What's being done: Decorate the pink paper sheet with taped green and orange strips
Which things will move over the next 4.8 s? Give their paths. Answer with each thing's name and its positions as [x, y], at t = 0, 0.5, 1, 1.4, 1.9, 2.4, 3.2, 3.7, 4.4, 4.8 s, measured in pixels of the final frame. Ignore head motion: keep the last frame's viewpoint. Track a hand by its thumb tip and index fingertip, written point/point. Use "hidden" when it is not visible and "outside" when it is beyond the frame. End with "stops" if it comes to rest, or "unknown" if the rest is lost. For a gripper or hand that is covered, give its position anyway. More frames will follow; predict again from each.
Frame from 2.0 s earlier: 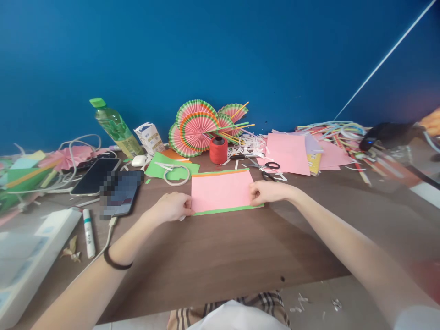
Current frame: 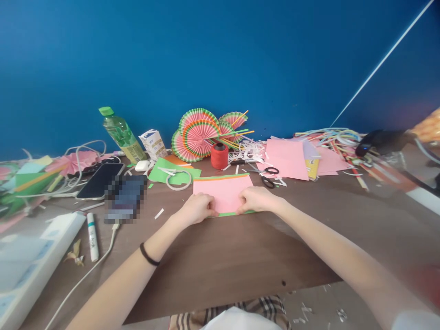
orange paper rectangle: [176, 160] [176, 160] [176, 160] [176, 160] [179, 160] [181, 161] [164, 144] [185, 157] [193, 167] [193, 168]
black-handled scissors: [263, 174] [263, 174] [263, 174] [263, 174] [264, 172] [265, 173] [268, 165] [244, 165] [233, 174] [233, 174]
left hand: [216, 215]/[210, 213] [194, 216]/[190, 216] [168, 195]/[168, 199] [167, 158]/[171, 156] [174, 161]/[173, 160] [173, 160]/[171, 155] [145, 139]/[145, 133] [171, 153]/[170, 147] [181, 160]/[181, 155] [181, 160]/[180, 155]
right hand: [236, 213]/[248, 208] [257, 211]/[268, 205] [259, 205]/[268, 205] [244, 191]/[248, 196] [266, 177]/[268, 181] [270, 177]/[267, 169] [275, 169]/[270, 160] [242, 171]/[236, 169] [234, 184]/[223, 176] [234, 185]/[224, 177]

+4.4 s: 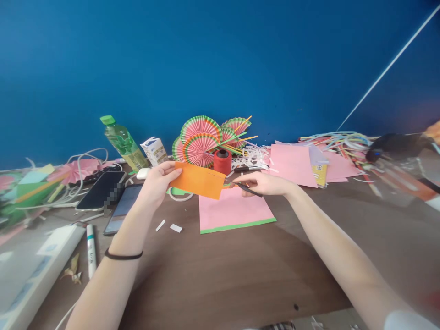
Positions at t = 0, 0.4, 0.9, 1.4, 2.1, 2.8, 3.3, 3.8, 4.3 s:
orange paper rectangle: [197, 181] [197, 181] [197, 181] [199, 181] [202, 184] [203, 183] [208, 187] [216, 190] [216, 190]
left hand: [184, 171]/[184, 165] [184, 171]/[183, 165] [184, 171]/[183, 165] [186, 171]/[185, 166] [192, 180]/[192, 172] [191, 177]/[189, 174] [195, 179]/[193, 177] [202, 182]/[200, 180] [203, 183]/[201, 181]
right hand: [241, 196]/[228, 186] [241, 197]/[229, 187] [241, 196]/[229, 188] [243, 196]/[230, 189] [245, 196]/[234, 191] [245, 195]/[236, 192] [245, 195]/[233, 193] stops

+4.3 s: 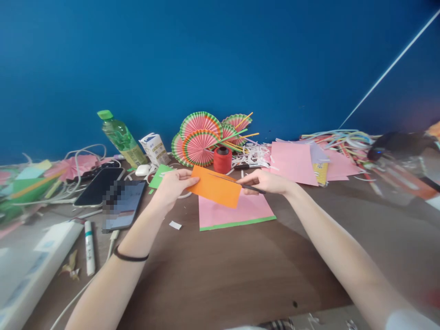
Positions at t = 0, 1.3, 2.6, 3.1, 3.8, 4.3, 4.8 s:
orange paper rectangle: [215, 187] [220, 194] [224, 198] [188, 222] [187, 236] [186, 236] [197, 215]
black-handled scissors: [239, 184] [237, 187] [234, 187] [230, 201] [225, 207] [249, 188] [248, 182]
left hand: [202, 179]/[199, 178] [209, 182]/[207, 184] [211, 186]/[209, 189] [189, 201]/[190, 202] [195, 214]/[196, 217] [195, 214]/[197, 216] [195, 195]/[197, 196]
right hand: [243, 194]/[230, 190] [238, 196]/[227, 191] [237, 197]/[227, 191] [233, 210]/[229, 211] [234, 214]/[218, 210] [248, 197]/[236, 191] [246, 189]/[241, 189]

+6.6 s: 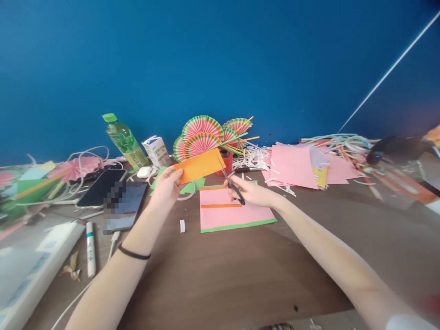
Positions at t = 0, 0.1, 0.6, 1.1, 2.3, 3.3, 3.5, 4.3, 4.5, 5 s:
orange paper rectangle: [200, 167] [200, 167] [202, 168] [201, 167] [200, 167] [202, 171] [202, 171] [200, 175] [198, 177] [183, 178]
black-handled scissors: [230, 184] [230, 183] [231, 184] [231, 180] [231, 177] [232, 179] [232, 179] [235, 182] [234, 182] [254, 194]
short orange paper strip: hidden hidden hidden hidden hidden hidden hidden [224, 169] [224, 169] [237, 188]
left hand: [184, 171]/[181, 168] [185, 172]/[181, 168] [186, 172]/[183, 169] [186, 172]/[183, 169] [190, 172]/[186, 167] [195, 175]/[190, 169] [195, 175]/[190, 169] [192, 181]/[191, 173] [191, 181]/[189, 173] [178, 183]/[177, 170]
right hand: [227, 193]/[226, 189] [227, 192]/[225, 189] [226, 193]/[227, 188] [226, 187]/[227, 187] [226, 185]/[230, 186] [226, 186]/[229, 186] [227, 186]/[229, 186] [230, 190]/[233, 190] [231, 189]/[235, 190] [252, 202]/[251, 203]

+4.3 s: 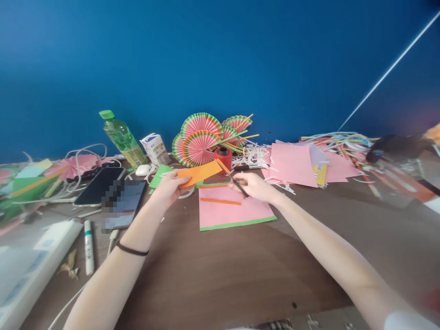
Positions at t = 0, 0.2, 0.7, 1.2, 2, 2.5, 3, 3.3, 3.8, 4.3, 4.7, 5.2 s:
orange paper rectangle: [199, 173] [196, 174] [182, 176] [182, 180] stops
black-handled scissors: [234, 180] [233, 180] [253, 192] [260, 197] [264, 196] [265, 196] [264, 196] [265, 196] [267, 195] [271, 171] [254, 182] [251, 188]
short orange paper strip: [223, 167] [223, 167] [236, 186] [242, 196] stops
left hand: [191, 179]/[190, 171] [189, 179]/[188, 171] [177, 181]/[176, 168] [205, 189]/[212, 183] [222, 205]/[230, 202] [222, 206]/[230, 201] [226, 208]/[237, 202] [220, 200]/[237, 195] [228, 198]/[243, 199] [226, 194]/[237, 190] [227, 209]/[231, 199] [229, 214]/[234, 201]
right hand: [229, 188]/[232, 188] [230, 187]/[234, 188] [251, 200]/[250, 201] [261, 207]/[263, 208] [262, 197]/[267, 209] [263, 197]/[268, 209] [263, 197]/[268, 209] [263, 197]/[268, 209] [265, 197]/[269, 209] [265, 179]/[269, 180] [251, 194]/[257, 189] [250, 196]/[254, 194]

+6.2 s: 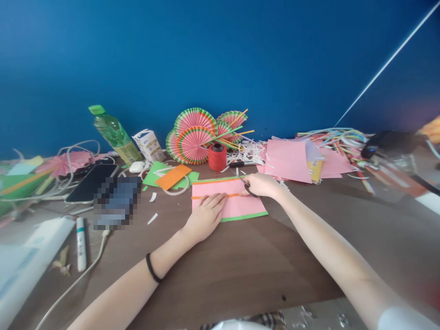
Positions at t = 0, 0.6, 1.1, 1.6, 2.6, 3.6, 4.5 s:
orange paper rectangle: [174, 177] [174, 177] [176, 176] [169, 172] [189, 163] stops
black-handled scissors: [246, 184] [249, 181] [253, 178] [251, 179] [223, 193] [223, 191] [224, 189]
left hand: [221, 211]/[229, 198] [221, 211]/[228, 197] [170, 172]/[167, 168] [167, 175]/[166, 172] [196, 169]/[196, 164] stops
right hand: [238, 194]/[248, 191] [240, 191]/[252, 189] [243, 185]/[258, 184] [241, 186]/[255, 185] [213, 202]/[220, 199] [213, 200]/[222, 198] [214, 199]/[225, 198]

